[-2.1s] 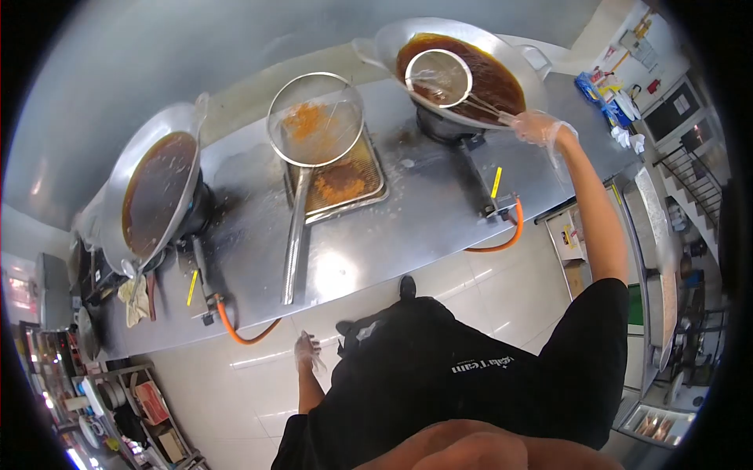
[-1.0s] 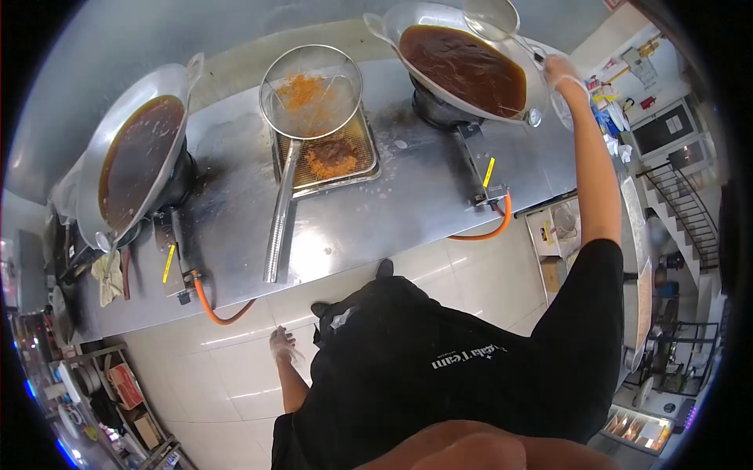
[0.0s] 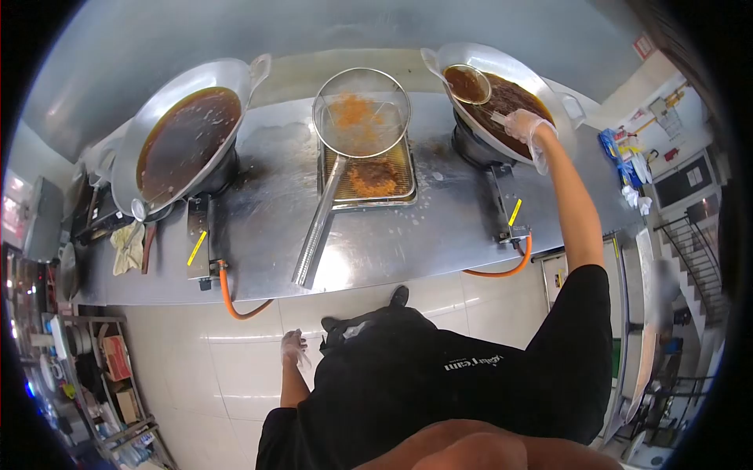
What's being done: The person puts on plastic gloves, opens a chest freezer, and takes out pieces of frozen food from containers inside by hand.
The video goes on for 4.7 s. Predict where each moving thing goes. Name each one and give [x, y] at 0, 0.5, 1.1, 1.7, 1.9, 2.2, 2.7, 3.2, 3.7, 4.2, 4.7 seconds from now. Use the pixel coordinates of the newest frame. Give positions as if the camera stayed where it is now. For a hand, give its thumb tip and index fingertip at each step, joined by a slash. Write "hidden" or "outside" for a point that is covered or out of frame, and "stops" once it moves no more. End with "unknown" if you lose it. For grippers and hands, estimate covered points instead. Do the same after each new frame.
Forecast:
small wire mesh skimmer: [469, 88] [493, 89] [362, 70] [189, 107] [176, 141] [128, 189] [121, 192] [323, 95] [350, 129] hidden hidden
left hand: [298, 329]/[300, 333] [275, 321]/[278, 324] [278, 363]/[281, 365] [289, 401]/[294, 402] [313, 397]/[312, 397] [254, 390]/[258, 390] [222, 383]/[226, 384] [239, 370]/[241, 372] [309, 422]/[311, 426] outside outside
right hand: [506, 132]/[509, 135] [533, 147]/[536, 149] [441, 134]/[442, 119] [212, 102]/[217, 99] [199, 133]/[202, 130] [150, 179]/[157, 175] [166, 198]/[166, 185] [384, 167]/[379, 149] [380, 163]/[380, 152] [261, 366]/[261, 359] [223, 413]/[226, 406]

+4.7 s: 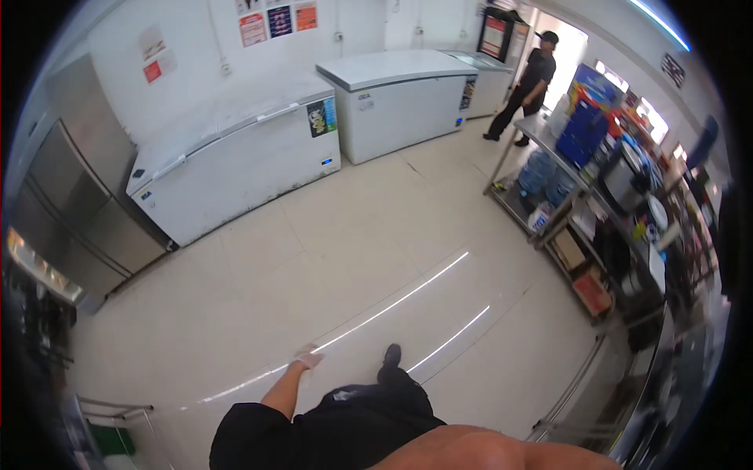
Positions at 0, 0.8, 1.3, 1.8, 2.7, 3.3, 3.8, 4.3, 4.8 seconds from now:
white chest freezer lid: [394, 66] [394, 66] [394, 66] [389, 70] [365, 38] stops
left hand: [326, 355]/[317, 346] [306, 142]/[301, 152] [343, 61]/[349, 66] [347, 82]/[347, 91] [384, 48]/[381, 51] [440, 75]/[435, 74] [436, 76]/[432, 78] [437, 64]/[429, 65] [437, 64]/[434, 67]
right hand: [507, 438]/[503, 441] [316, 138]/[320, 137] [349, 72]/[350, 76] [396, 80]/[397, 83] [427, 78]/[428, 80] [481, 97]/[481, 99] [478, 79]/[479, 81] [459, 62]/[460, 64] [453, 64]/[453, 65]

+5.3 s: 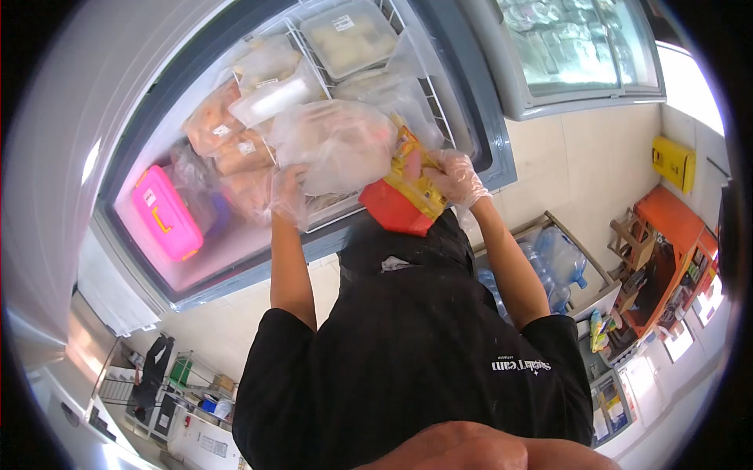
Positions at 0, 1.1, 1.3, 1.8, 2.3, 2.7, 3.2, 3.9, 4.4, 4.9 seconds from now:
red and yellow food packet: [404, 188] [339, 28] [340, 26] outside stops
plastic-lined open tub of yellow food pieces: hidden [393, 124] [395, 125] [363, 105] [285, 117] hidden hidden [289, 158] [350, 50] [350, 33]
clear lidded container with blue label: hidden hidden hidden [410, 124] [394, 127] [396, 128] [399, 130] [452, 129] [479, 142] [478, 140]
left hand: [302, 174]/[301, 161] [350, 112]/[333, 97] [371, 132]/[357, 119] [315, 87]/[308, 83] [247, 135]/[246, 125] unknown
right hand: [426, 171]/[422, 155] [381, 16]/[381, 11] [402, 19]/[398, 15] [456, 141]/[453, 135] [427, 147]/[431, 143] [437, 144]/[437, 136] [451, 135]/[452, 135] [509, 152]/[511, 149] [529, 172]/[528, 169] [529, 169]/[528, 164]

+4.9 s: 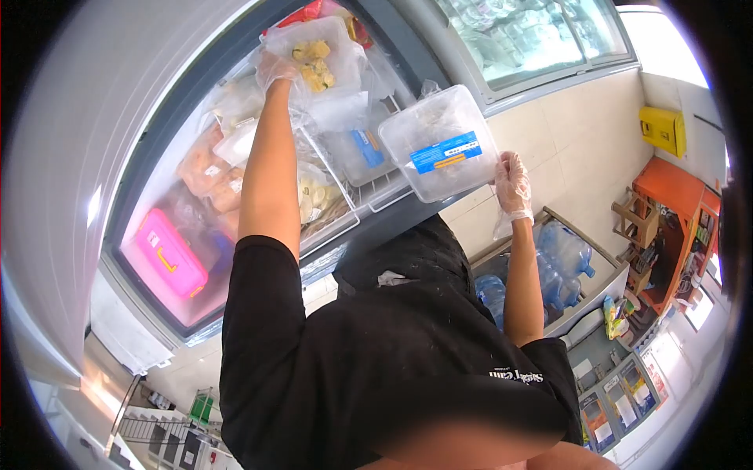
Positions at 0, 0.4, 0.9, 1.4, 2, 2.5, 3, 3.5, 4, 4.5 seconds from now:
plastic-lined open tub of yellow food pieces: [313, 65] [246, 104] stops
clear lidded container with blue label: [441, 145] [440, 147] [440, 145] [447, 144] [503, 76] [518, 73] [522, 68] [519, 55] [531, 49] [535, 52]
left hand: [289, 60]/[267, 52] [227, 124]/[219, 123] [284, 131]/[268, 123] [399, 127]/[390, 112] [462, 58]/[445, 50] [477, 61]/[455, 50] [486, 62]/[478, 62] [483, 75]/[485, 65] [505, 57]/[501, 50] [491, 61]/[488, 55]
right hand: [500, 163]/[499, 159] [499, 162]/[497, 159] [498, 163]/[498, 159] [507, 162]/[506, 159] [545, 108]/[542, 105] [515, 118]/[528, 80] [501, 108]/[507, 69] [510, 79]/[507, 58] [538, 68]/[534, 49] [529, 79]/[525, 61]

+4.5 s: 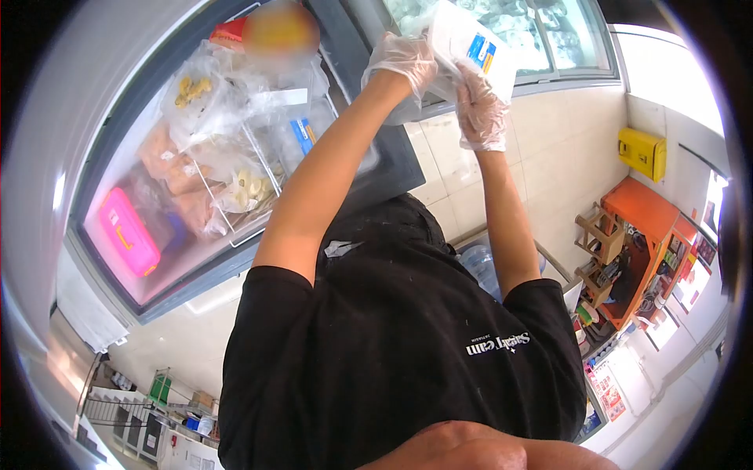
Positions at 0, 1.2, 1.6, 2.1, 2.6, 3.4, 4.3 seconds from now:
clear lidded container with blue label: [471, 54] [472, 57] [469, 56] [462, 52] [465, 52] [456, 52] [474, 38]
left hand: [426, 62]/[425, 56] [482, 56]/[488, 43] [463, 73]/[472, 66] [372, 87]/[385, 60] [383, 111]/[399, 75] [419, 72]/[412, 53] [435, 48]/[427, 39]
right hand: [463, 83]/[461, 64] [459, 88]/[456, 69] [476, 86]/[474, 69] [462, 86]/[458, 65] [464, 84]/[461, 66] [451, 81]/[446, 63] [434, 46]/[433, 33]

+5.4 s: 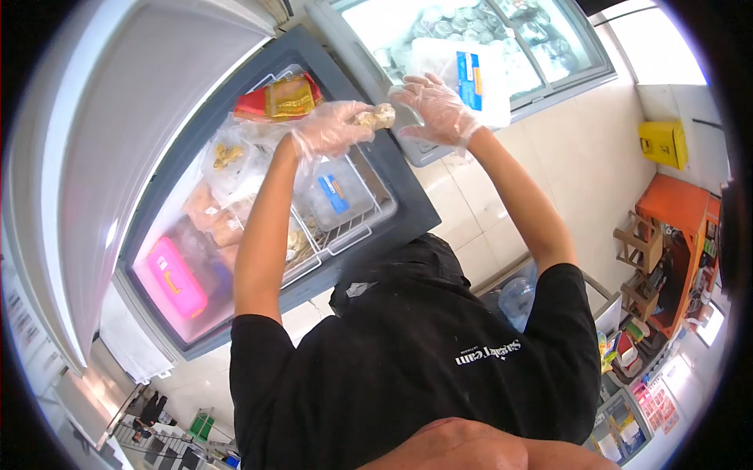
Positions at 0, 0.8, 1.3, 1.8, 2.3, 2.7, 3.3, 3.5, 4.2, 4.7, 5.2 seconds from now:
clump of pale frozen dumplings: [376, 116] [379, 199] [381, 237] [381, 268] [387, 261] [385, 267] [373, 237] [379, 219] [371, 208] [350, 207] [356, 206]
small pale frozen dumpling chunk: hidden hidden hidden hidden hidden hidden [335, 284] [334, 270] [330, 200] hidden hidden
left hand: [375, 136]/[373, 120] [383, 214]/[379, 206] [388, 247]/[379, 236] [393, 280]/[392, 266] [389, 279]/[385, 265] [384, 267]/[381, 256] [308, 252]/[351, 245] [328, 251]/[335, 228] [343, 198]/[334, 187] [353, 205]/[349, 198] [350, 203]/[348, 197]
right hand: [403, 129]/[392, 99] [371, 207]/[375, 194] [374, 231]/[379, 224] [383, 261]/[384, 254] [394, 272]/[388, 254] [382, 269]/[388, 258] [372, 247]/[373, 233] [378, 233]/[379, 217] [374, 219]/[376, 200] [357, 210]/[356, 198] [355, 212]/[359, 198]

